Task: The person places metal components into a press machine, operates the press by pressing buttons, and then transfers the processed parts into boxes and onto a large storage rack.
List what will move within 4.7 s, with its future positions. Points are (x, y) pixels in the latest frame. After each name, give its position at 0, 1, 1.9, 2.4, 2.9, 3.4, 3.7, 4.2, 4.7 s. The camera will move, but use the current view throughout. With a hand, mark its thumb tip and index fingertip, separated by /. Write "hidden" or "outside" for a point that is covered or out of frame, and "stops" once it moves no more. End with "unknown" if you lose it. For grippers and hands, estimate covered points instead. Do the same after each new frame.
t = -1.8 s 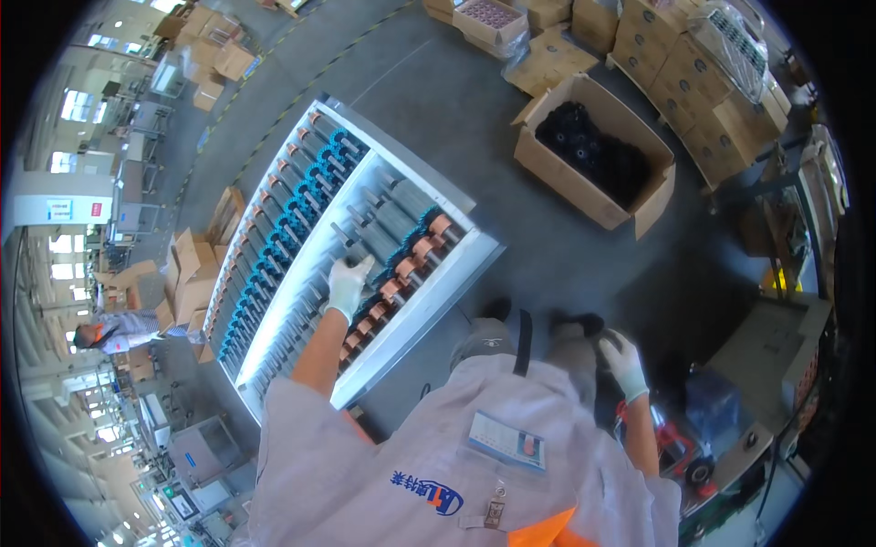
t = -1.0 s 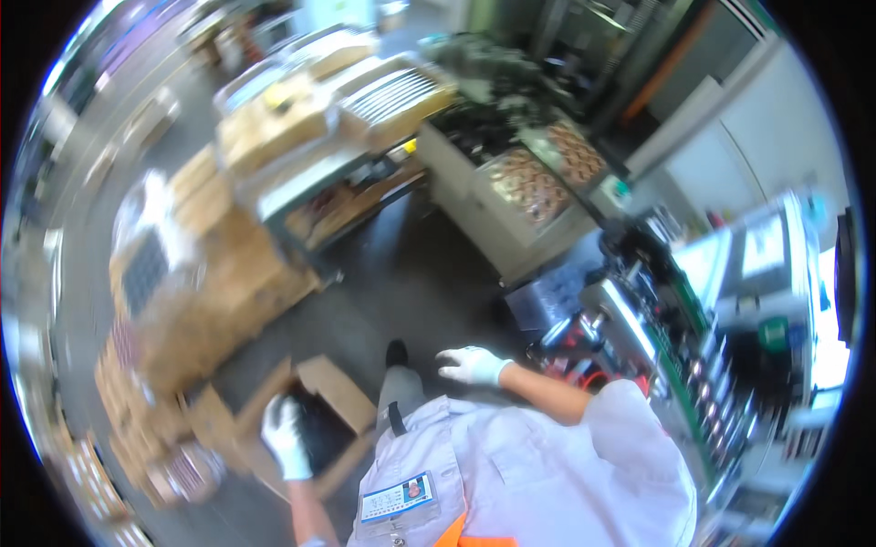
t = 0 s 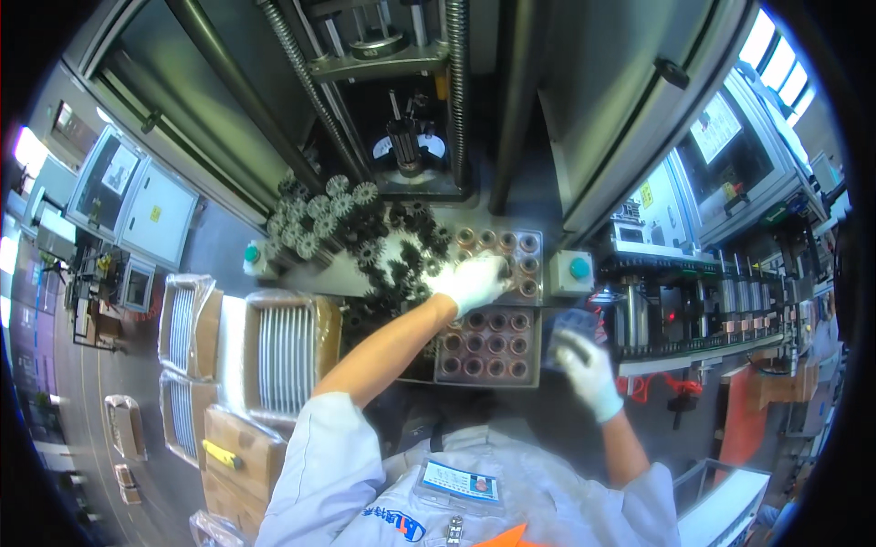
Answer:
assembled rotor with shaft: (402, 142) (425, 270) (696, 303) hidden hidden hidden hidden hidden hidden
copper commutator ring: (502, 271) (390, 174) (409, 165) (415, 161) hidden hidden hidden hidden hidden
black plastic star insulator: hidden hidden hidden hidden (430, 256) (436, 267) (401, 129) stops
slotted steel rotor core: hidden hidden hidden hidden (300, 258) (307, 258) (301, 253) (343, 184) (401, 97)
left hand: (509, 284)/(501, 272) (393, 182)/(386, 178) (400, 188)/(401, 166) (373, 189)/(368, 162) (306, 269)/(307, 245) (314, 273)/(312, 255) (301, 272)/(289, 260) (345, 206)/(331, 188) (406, 113)/(398, 94)
right hand: (561, 352)/(556, 333) (421, 288)/(424, 241) (689, 299)/(703, 292) (459, 286)/(454, 256) (442, 272)/(432, 248) (459, 274)/(450, 258) (424, 140)/(418, 126) (433, 121)/(431, 110) (446, 261)/(447, 254)

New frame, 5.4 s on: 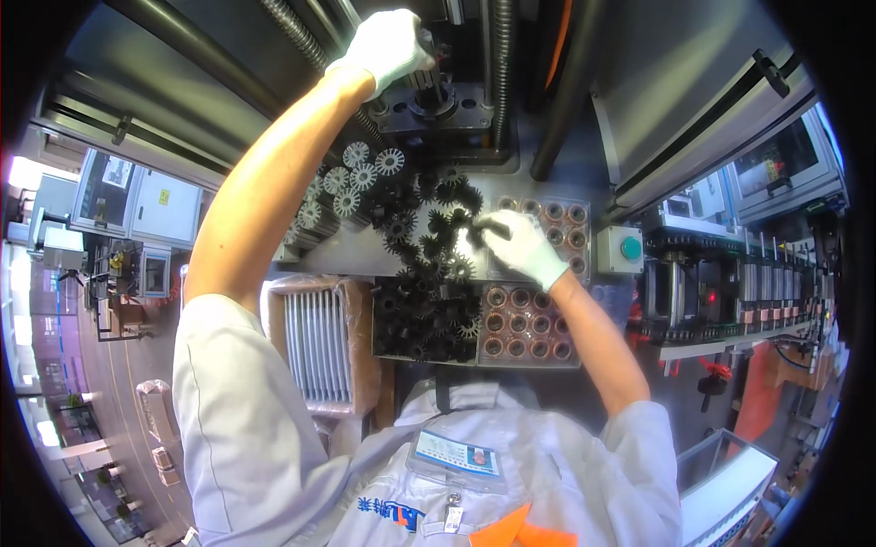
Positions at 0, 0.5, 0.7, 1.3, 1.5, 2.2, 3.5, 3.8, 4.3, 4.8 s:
slotted steel rotor core: (424, 62) (429, 67) (425, 92) (423, 91) (423, 91) (423, 91) (423, 91) (423, 91) (423, 91) hidden
black plastic star insulator: (479, 232) (486, 244) (486, 257) (459, 214) (449, 179) (429, 66) hidden hidden hidden hidden
steel shaft: hidden hidden hidden hidden (342, 300) (322, 339) hidden (427, 54) (427, 54) hidden
copper commutator ring: hidden hidden hidden hidden hidden hidden hidden hidden (579, 233) (331, 459)
left hand: (423, 49)/(412, 30) (436, 60)/(424, 41) (438, 100)/(425, 80) (343, 299)/(338, 284) (345, 303)/(338, 289) (333, 361)/(338, 347) (495, 130)/(486, 101) (565, 286)/(566, 263) (587, 260)/(579, 244) (327, 467)/(338, 450)
right hand: (486, 235)/(478, 223) (493, 245)/(486, 225) (499, 260)/(493, 240) (468, 212)/(460, 195) (450, 181)/(444, 165) (449, 77)/(432, 56) (657, 276)/(667, 250) (627, 268)/(623, 247) (637, 275)/(640, 244) (338, 403)/(316, 385)

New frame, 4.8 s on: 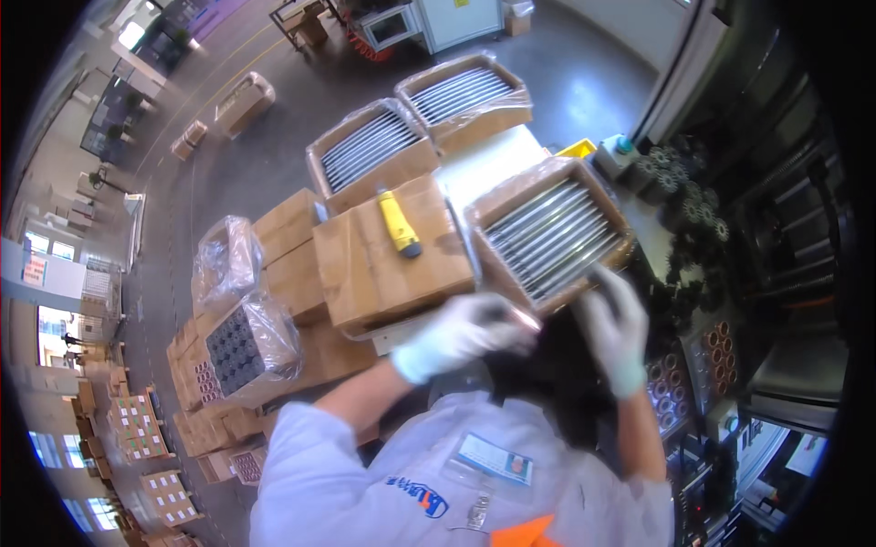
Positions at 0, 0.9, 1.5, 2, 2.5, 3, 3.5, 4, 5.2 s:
yellow utility knife: (398, 224) (411, 265) (444, 320) (513, 247) (430, 173) (442, 176) (459, 176) (416, 190) (415, 249)
flattened cardboard box: (393, 257) (384, 256) (391, 257) (375, 255) (378, 250) (389, 254) (387, 250) (372, 251) (396, 259)
copper commutator ring: (523, 325) (356, 241) (375, 235) (364, 240) (376, 242) (387, 251) (388, 239) (336, 214) (340, 235)
left hand: (523, 328)/(528, 325) (380, 241)/(374, 232) (402, 228)/(399, 227) (396, 250)/(396, 243) (399, 261)/(396, 257) (403, 272)/(393, 260) (412, 264)/(403, 251) (366, 228)/(359, 222) (374, 241)/(362, 233)
right hand: (593, 298)/(596, 267) (421, 291)/(416, 250) (469, 349)/(440, 321) (522, 270)/(513, 235) (437, 175)/(431, 171) (451, 177)/(441, 174) (470, 178)/(460, 173) (434, 194)/(414, 182) (439, 260)/(439, 256)

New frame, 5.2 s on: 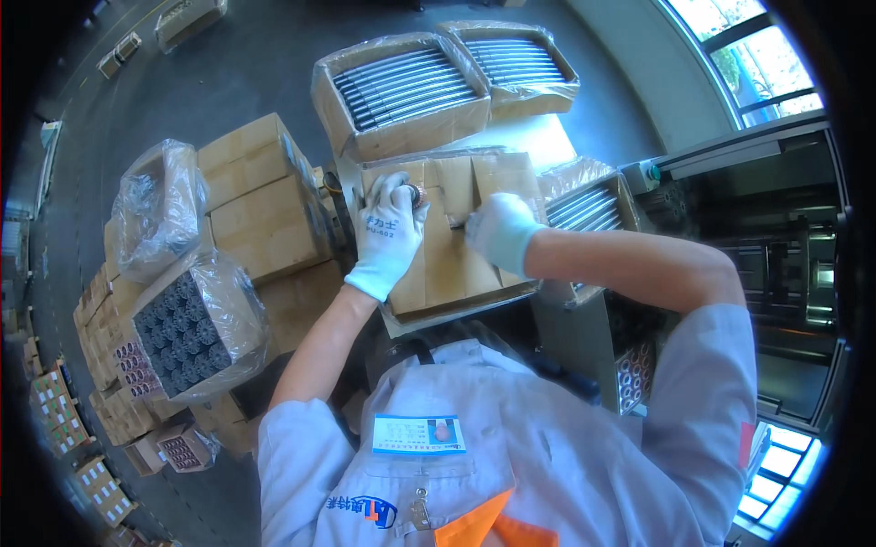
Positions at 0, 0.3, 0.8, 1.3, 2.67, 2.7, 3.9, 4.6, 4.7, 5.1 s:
yellow utility knife: (471, 223) (506, 194) (404, 87) (425, 96) stops
flattened cardboard box: (449, 232) (451, 229) (427, 237) stops
copper commutator ring: (415, 197) (410, 192) (383, 187) (651, 286) (710, 270) (710, 270) (714, 282) hidden hidden hidden
left hand: (421, 204)/(411, 193) (418, 202)/(405, 190) (376, 197)/(375, 197) (618, 276)/(611, 273) (694, 258)/(696, 255) (693, 256)/(696, 253) (701, 255)/(713, 247) (628, 174)/(644, 168) (625, 185)/(638, 172) (618, 175)/(634, 160)
right hand: (498, 241)/(493, 236) (536, 187)/(525, 180) (411, 103)/(411, 97) (696, 275)/(712, 276) (662, 458)/(663, 469) (662, 465)/(662, 476) (664, 315)/(674, 302) (658, 293)/(656, 295) (656, 295)/(655, 294) (681, 322)/(678, 312)

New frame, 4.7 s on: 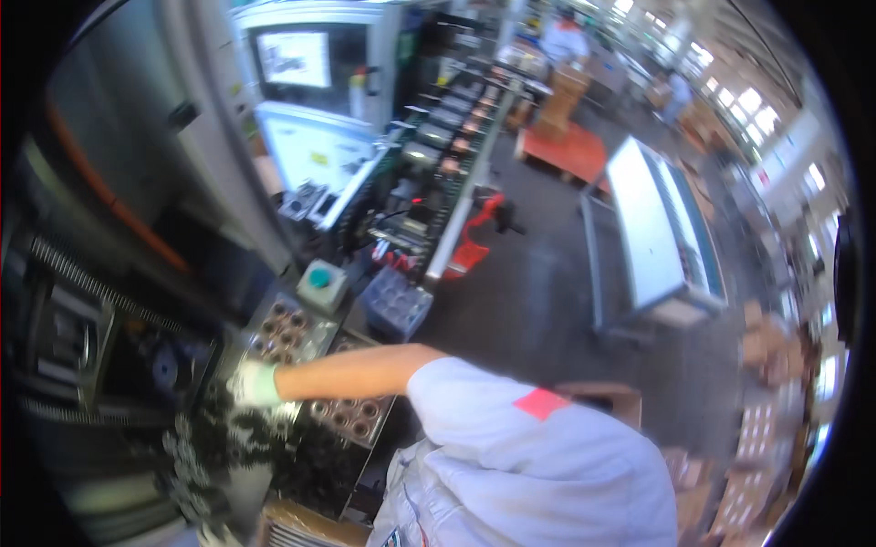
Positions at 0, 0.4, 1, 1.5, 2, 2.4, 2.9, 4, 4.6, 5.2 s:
black plastic star insulator: hidden (235, 389) (128, 362) (138, 374) hidden hidden hidden hidden hidden hidden
slotted steel rotor core: hidden (212, 524) (204, 519) (117, 379) (133, 354) (144, 364) stops
black plastic star insulator: hidden hidden hidden (233, 397) (248, 395) (241, 387) (139, 358) hidden hidden hidden
steel shaft: hidden hidden hidden hidden hidden hidden (300, 537) (95, 334) (124, 337) hidden
left hand: (230, 527)/(208, 527) (228, 530)/(203, 529) (224, 526)/(210, 536) (131, 383)/(113, 387) (140, 356)/(126, 348) (219, 491)/(211, 489) (300, 535)/(283, 534) (82, 321)/(84, 331) (85, 377)/(74, 363) outside
right hand: (248, 402)/(247, 398) (249, 399)/(243, 402) (140, 336)/(131, 337) (255, 407)/(237, 405) (256, 397)/(247, 397) (246, 391)/(227, 384) (142, 353)/(130, 342) (272, 342)/(256, 340) (309, 261)/(294, 251) (324, 272)/(306, 273)

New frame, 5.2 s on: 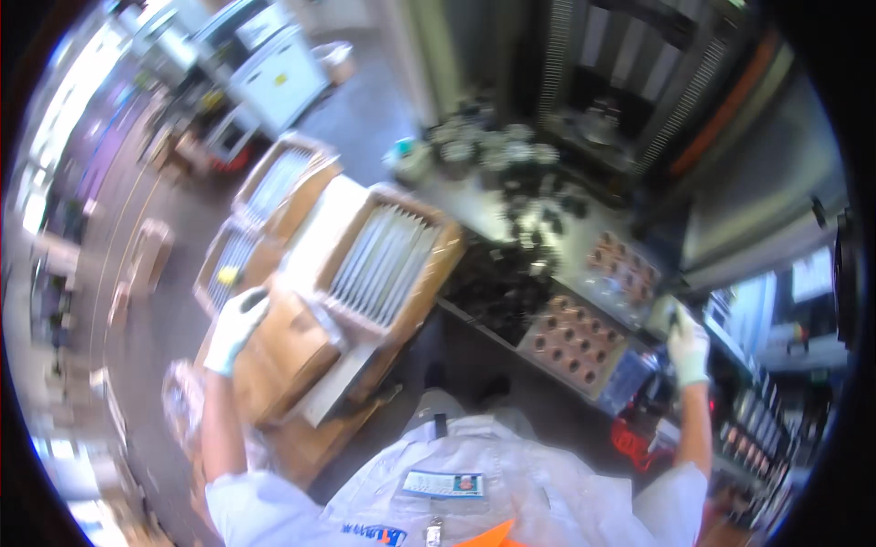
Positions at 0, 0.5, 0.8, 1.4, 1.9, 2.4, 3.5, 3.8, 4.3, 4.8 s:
flattened cardboard box: (281, 353) (271, 349) (281, 359) (281, 370) (279, 505) outside hidden hidden hidden hidden
copper commutator ring: hidden hidden hidden hidden hidden hidden (603, 260) (603, 260) (599, 263) (560, 220)
left hand: (271, 302)/(271, 293) (290, 368)/(281, 353) (273, 385)/(261, 374) (298, 415)/(278, 401) outside outside (479, 376)/(486, 360) (558, 330)/(562, 315) (596, 274)/(595, 267) (554, 222)/(555, 227)
right hand: (677, 327)/(677, 310) (296, 338)/(279, 333) (290, 323)/(286, 313) (319, 331)/(273, 310) (271, 424)/(259, 418) (290, 515)/(288, 526) (486, 405)/(484, 392) (549, 402)/(552, 388) (573, 378)/(578, 365) (592, 221)/(613, 199)

